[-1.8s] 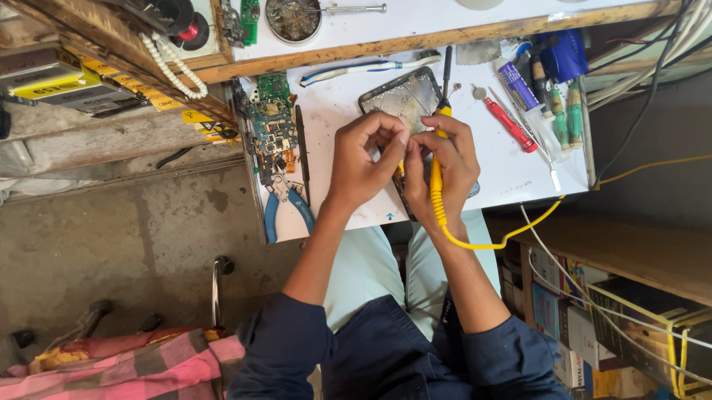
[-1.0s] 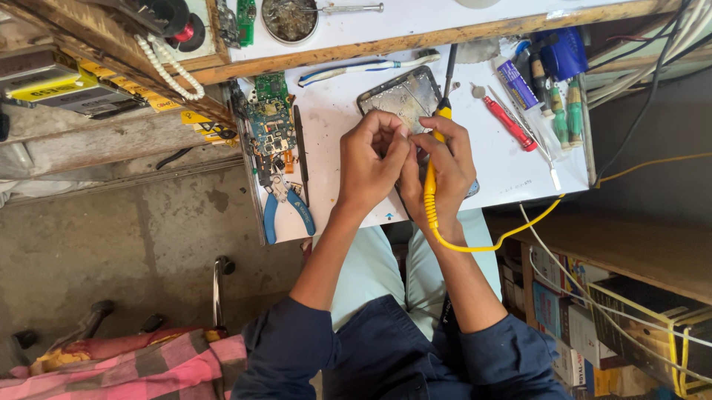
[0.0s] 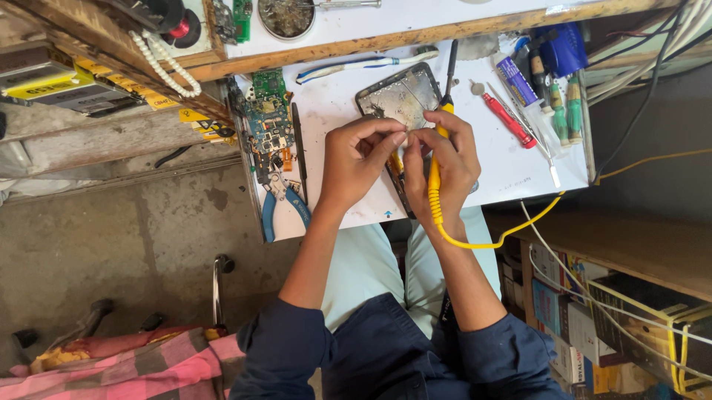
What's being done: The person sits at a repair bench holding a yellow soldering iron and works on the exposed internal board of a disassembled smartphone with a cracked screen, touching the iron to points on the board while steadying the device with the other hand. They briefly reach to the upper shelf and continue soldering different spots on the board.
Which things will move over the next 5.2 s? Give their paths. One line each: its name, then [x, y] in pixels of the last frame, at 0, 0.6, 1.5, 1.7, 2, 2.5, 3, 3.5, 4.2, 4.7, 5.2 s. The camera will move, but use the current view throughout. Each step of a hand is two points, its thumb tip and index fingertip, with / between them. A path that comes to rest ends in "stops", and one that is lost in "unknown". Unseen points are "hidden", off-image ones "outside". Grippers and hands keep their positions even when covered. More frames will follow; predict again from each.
yellow soldering iron: [442, 136] [473, 163] [504, 211] [513, 206] [500, 201] [481, 203] [475, 201] [472, 200] [462, 196] stops
left hand: [400, 135]/[402, 129] [390, 127]/[389, 122] [390, 134]/[390, 130] [390, 133]/[390, 129] [390, 132]/[391, 128] [392, 129]/[391, 128] [390, 122]/[383, 113] stops
right hand: [413, 138]/[416, 132] [463, 165]/[458, 143] [500, 220]/[513, 207] [507, 214]/[521, 201] [495, 217]/[509, 202] [476, 217]/[485, 200] [474, 216]/[479, 198] [474, 214]/[473, 197] [484, 227]/[458, 200] [495, 229]/[464, 196] [473, 214]/[461, 196]

